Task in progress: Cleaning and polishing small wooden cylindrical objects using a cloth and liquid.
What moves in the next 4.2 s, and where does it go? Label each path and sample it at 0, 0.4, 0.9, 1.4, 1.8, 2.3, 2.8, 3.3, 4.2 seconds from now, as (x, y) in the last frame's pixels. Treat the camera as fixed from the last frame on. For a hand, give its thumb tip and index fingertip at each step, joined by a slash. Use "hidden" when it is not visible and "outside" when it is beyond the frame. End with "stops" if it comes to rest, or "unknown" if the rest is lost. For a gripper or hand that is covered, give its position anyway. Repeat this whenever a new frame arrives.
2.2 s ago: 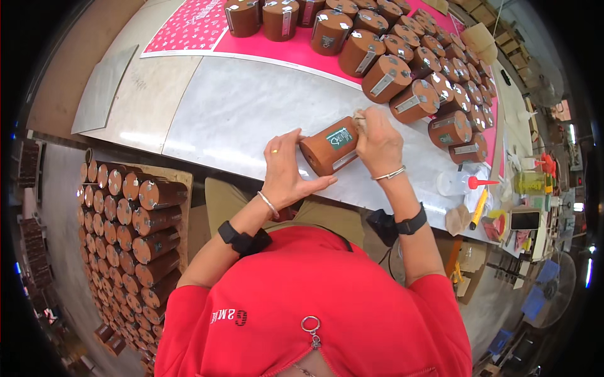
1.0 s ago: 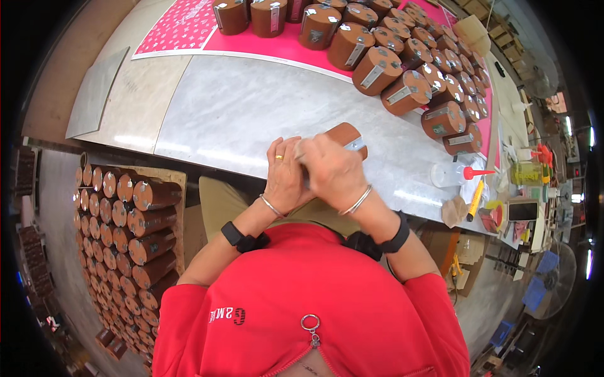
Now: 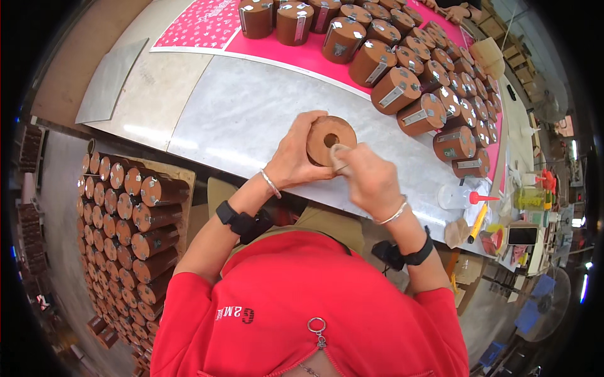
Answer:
brown wooden cylinder with metal fittings: (330, 142) (336, 141) (329, 144) (338, 146) (337, 145) (339, 146) (325, 142) (100, 297) (119, 342)
small beige polishing cloth: (340, 159) (331, 153) (317, 126) (345, 150) (338, 151) (360, 140) (361, 133) hidden hidden
left hand: (337, 170)/(323, 116) (341, 170)/(324, 116) (345, 171)/(327, 118) (343, 173)/(329, 117) (343, 171)/(328, 120) (347, 175)/(332, 122) (334, 172)/(320, 119) (108, 291)/(96, 296) (113, 336)/(123, 353)
right hand: (345, 165)/(341, 150) (337, 155)/(330, 147) (332, 133)/(326, 122) (353, 161)/(345, 149) (347, 158)/(342, 150) (358, 153)/(355, 143) (362, 130)/(359, 125) (376, 133)/(376, 130) (393, 123)/(399, 121)

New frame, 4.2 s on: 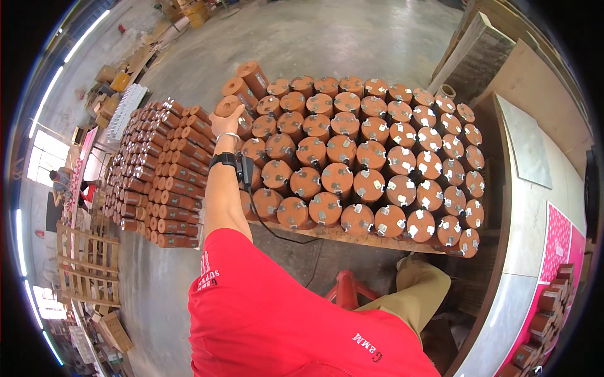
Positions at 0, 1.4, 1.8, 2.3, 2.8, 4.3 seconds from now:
left hand: (244, 105)/(214, 112) (504, 228)/(518, 207) outside outside outside unknown

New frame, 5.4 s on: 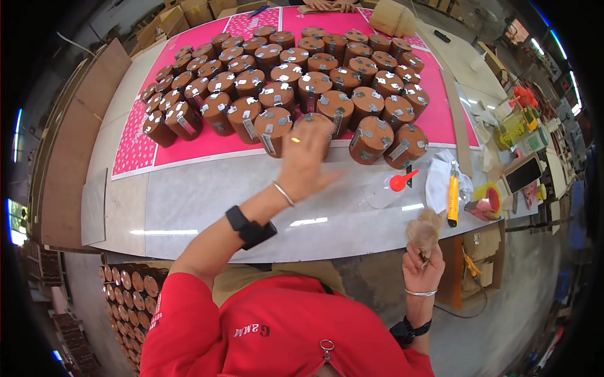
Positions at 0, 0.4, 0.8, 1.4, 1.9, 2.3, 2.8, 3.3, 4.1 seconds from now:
brown wooden cylinder with metal fittings: (313, 132) (295, 150) (209, 217) (192, 215) (211, 223) (206, 224) (200, 227) (206, 220) (212, 218)
small beige polishing cloth: (423, 235) (397, 236) (328, 213) (314, 217) (255, 214) (251, 197) (218, 202) (232, 216) (224, 221)
left hand: (344, 175)/(334, 126) (319, 166)/(303, 122) (260, 223)/(234, 182) (259, 216)/(231, 190) (265, 228)/(240, 191) (269, 230)/(244, 196) stops
right hand: (433, 238)/(424, 234) (407, 234)/(395, 228) (340, 206)/(326, 206) (320, 213)/(315, 213) (259, 212)/(258, 202) (251, 200)/(246, 190) (232, 208)/(220, 199) (247, 226)/(229, 216) (242, 220)/(227, 212)

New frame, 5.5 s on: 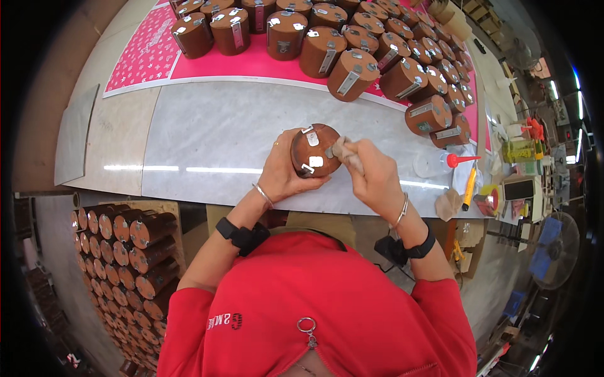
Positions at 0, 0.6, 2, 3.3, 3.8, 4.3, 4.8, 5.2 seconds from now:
brown wooden cylinder with metal fittings: (315, 151) (315, 148) (310, 148) (312, 143) (307, 148) (313, 149) (325, 148) (329, 148)
small beige polishing cloth: (345, 152) (360, 176) (331, 128) (330, 120) (322, 135) (330, 129) (313, 151) (302, 159)
left hand: (323, 179)/(304, 128) (321, 177)/(299, 127) (310, 172)/(285, 133) (303, 168)/(290, 130) (314, 182)/(286, 139) (311, 179)/(295, 137) (308, 181)/(301, 141) (315, 188)/(300, 144)
right hand: (344, 158)/(348, 148) (358, 178)/(362, 174) (321, 140)/(322, 133) (315, 140)/(310, 132) (320, 139)/(327, 134) (326, 135)/(324, 125) (312, 150)/(317, 143) (303, 159)/(307, 158)

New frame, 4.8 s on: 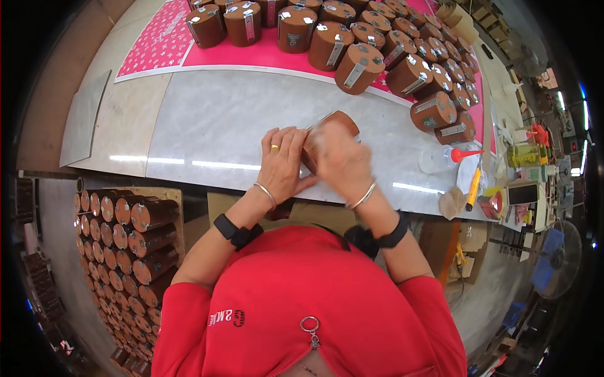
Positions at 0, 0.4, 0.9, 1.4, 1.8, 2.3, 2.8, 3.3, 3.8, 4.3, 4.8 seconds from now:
brown wooden cylinder with metal fittings: (330, 138) (334, 137) (330, 145) (338, 140) (343, 144) (342, 152) (341, 151) (312, 133) (324, 134) (322, 141) (328, 137)
small beige polishing cloth: (318, 138) (307, 145) (359, 122) (308, 148) (316, 156) (367, 123) (365, 128) (363, 134) (293, 148) (322, 111) (345, 110)
left hand: (312, 170)/(307, 128) (318, 177)/(305, 132) (325, 180)/(306, 133) (323, 174)/(314, 131) (331, 181)/(315, 134) (324, 181)/(322, 138) (321, 190)/(315, 144) (317, 162)/(298, 103) (329, 167)/(316, 119) (337, 166)/(318, 115) (339, 166)/(319, 115)
right hand: (317, 137)/(322, 130) (307, 146)/(312, 144) (356, 121)/(360, 116) (308, 154)/(313, 148) (326, 151)/(329, 148) (361, 127)/(364, 121) (307, 163)/(308, 151) (359, 137)/(366, 129) (298, 149)/(295, 139) (321, 122)/(320, 111) (342, 109)/(342, 102)

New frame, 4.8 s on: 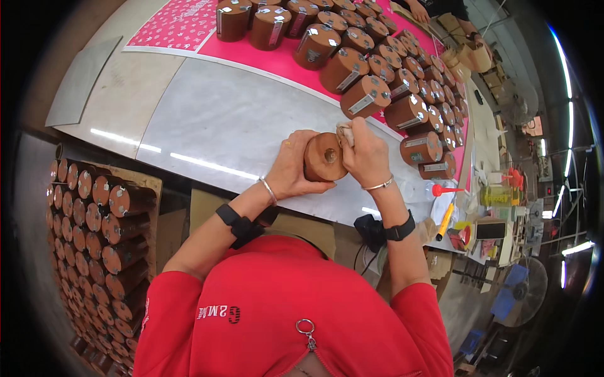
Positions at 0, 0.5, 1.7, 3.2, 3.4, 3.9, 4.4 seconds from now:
brown wooden cylinder with metal fittings: (326, 156) (324, 154) (270, 158) (122, 372) (122, 372) (129, 375) hidden
small beige polishing cloth: (345, 134) (298, 143) hidden hidden hidden hidden (377, 183)
left hand: (330, 184)/(320, 134) (329, 188)/(329, 141) (281, 191)/(256, 149) (119, 362)/outside (120, 362)/outside (132, 371)/(136, 374) (72, 221)/(57, 206)
right hand: (343, 133)/(345, 126) (304, 153)/(302, 142) (360, 156)/(361, 148) (382, 141)/(387, 136) (380, 135)/(384, 130) (397, 138)/(394, 134) (376, 182)/(382, 181)

